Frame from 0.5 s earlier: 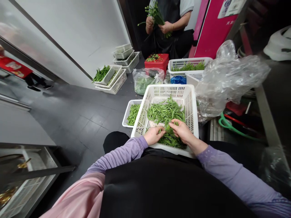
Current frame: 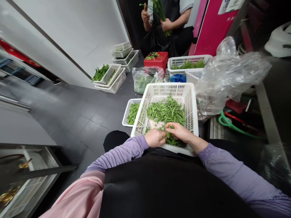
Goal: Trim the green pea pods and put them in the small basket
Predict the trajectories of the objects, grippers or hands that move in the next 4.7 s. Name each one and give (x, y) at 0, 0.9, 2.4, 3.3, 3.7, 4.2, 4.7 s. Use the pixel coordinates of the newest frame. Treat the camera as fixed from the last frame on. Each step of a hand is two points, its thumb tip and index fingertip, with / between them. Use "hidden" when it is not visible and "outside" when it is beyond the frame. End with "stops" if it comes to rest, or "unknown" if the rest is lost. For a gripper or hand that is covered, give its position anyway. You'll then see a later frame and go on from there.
handful of green pea pods: (171, 127) (171, 129) (169, 131) (170, 128) (182, 121) (170, 134) (172, 133)
left hand: (165, 138)/(164, 139) (162, 126)/(162, 131) (159, 131)/(158, 134) (161, 128)/(161, 131) (157, 128)/(159, 131) (160, 123)/(161, 128) (163, 135)/(162, 138)
right hand: (164, 129)/(166, 129) (164, 129)/(164, 132) (165, 129)/(161, 129) (163, 129)/(164, 129) (177, 116)/(178, 117) (162, 130)/(165, 130) (164, 128)/(167, 129)

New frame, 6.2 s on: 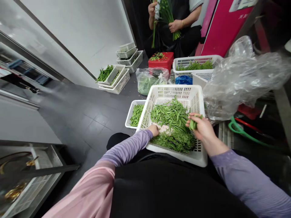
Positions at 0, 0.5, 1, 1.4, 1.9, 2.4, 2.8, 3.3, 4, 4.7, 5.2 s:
handful of green pea pods: (193, 124) (176, 136) (172, 132) (179, 138) (173, 138) (191, 122) (184, 126) (176, 136) (179, 134) (178, 145) (179, 139)
left hand: (157, 133)/(157, 132) (169, 139)/(166, 138) (170, 140)/(169, 142) (158, 129)/(160, 131) (166, 140)/(165, 142) (160, 131)/(160, 129) (162, 127)/(160, 127) (168, 135)/(168, 133) (170, 131)/(169, 134) (165, 139)/(165, 138) (165, 137)/(169, 134)
right hand: (188, 116)/(189, 115) (168, 132)/(172, 132) (169, 133)/(172, 132) (168, 133)/(170, 134) (167, 142)/(169, 143) (186, 114)/(188, 115) (176, 120)/(179, 121) (168, 130)/(171, 131) (172, 127)/(170, 126) (167, 144)/(166, 141) (173, 137)/(167, 136)

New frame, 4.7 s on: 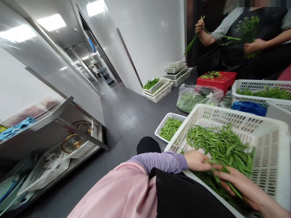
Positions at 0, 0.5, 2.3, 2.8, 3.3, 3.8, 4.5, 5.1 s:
handful of green pea pods: (229, 180) (233, 174) (230, 176) (234, 175) (229, 162) (265, 159) (232, 163) (238, 172)
left hand: (209, 165)/(207, 164) (210, 161)/(216, 162) (220, 179)/(219, 179) (213, 162)/(219, 158) (214, 160)/(213, 166) (203, 150)/(201, 149) (217, 158)/(218, 157) (197, 141)/(199, 142)
right hand: (212, 170)/(208, 167) (223, 167)/(213, 162) (216, 164)/(219, 166) (221, 162)/(220, 165) (215, 161)/(217, 165) (266, 146)/(265, 146) (222, 151)/(226, 154) (223, 160)/(224, 162)

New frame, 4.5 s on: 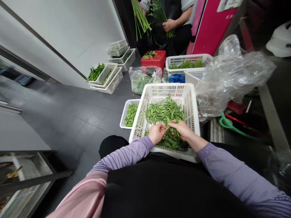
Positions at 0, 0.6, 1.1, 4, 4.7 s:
handful of green pea pods: (174, 129) (177, 136) (168, 139) (182, 123) (172, 128)
left hand: (166, 130)/(166, 129) (150, 124)/(152, 123) (158, 140)/(157, 140) (165, 126)/(165, 130) (165, 127)/(164, 131)
right hand: (166, 123)/(170, 125) (167, 132)/(169, 132) (166, 145)/(165, 142) (174, 118)/(176, 118) (169, 128)/(166, 127)

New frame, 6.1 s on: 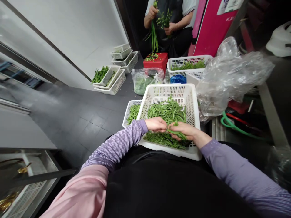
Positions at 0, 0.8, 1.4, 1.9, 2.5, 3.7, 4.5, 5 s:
handful of green pea pods: (177, 133) (180, 123) (171, 124) (175, 120) (170, 129) (174, 121) (179, 122) (184, 114)
left hand: (166, 129)/(163, 131) (160, 131)/(157, 131) (165, 124)/(163, 128) (161, 133)/(161, 134) (164, 128)/(162, 129) (169, 125)/(168, 124) (160, 135)/(160, 134) (167, 133)/(164, 135)
right hand: (171, 125)/(171, 127) (173, 117)/(174, 117) (168, 126)/(166, 124) (170, 120)/(170, 118) (170, 128)/(167, 126) (169, 122)/(170, 120) (173, 116)/(175, 115) (173, 120)/(174, 117)

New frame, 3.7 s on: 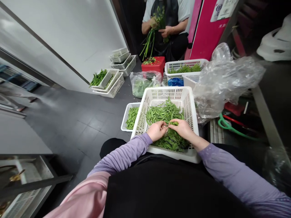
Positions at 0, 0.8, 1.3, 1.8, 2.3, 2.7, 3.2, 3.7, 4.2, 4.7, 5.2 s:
handful of green pea pods: (173, 124) (178, 125) (182, 117) (171, 137) (134, 114) hidden hidden hidden hidden hidden hidden
green pea pod: hidden hidden hidden hidden hidden hidden hidden (177, 121) (164, 126) (165, 129) (164, 129)
left hand: (168, 128)/(167, 127) (159, 138)/(159, 138) (167, 136)/(163, 138) (161, 137)/(160, 138) (156, 144)/(158, 144) (154, 144)/(155, 146) (167, 130)/(171, 130) (166, 133)/(166, 131) (165, 130)/(165, 127) (163, 128)/(162, 129) (164, 128)/(162, 130)
right hand: (168, 125)/(169, 123) (172, 119)/(174, 118) (172, 123)/(173, 120) (168, 127)/(169, 128) (132, 112)/(131, 112) (124, 106)/(126, 106) (190, 114)/(190, 114) (178, 120)/(177, 120) (166, 130)/(164, 127) (168, 130)/(165, 129) (167, 130)/(165, 129)

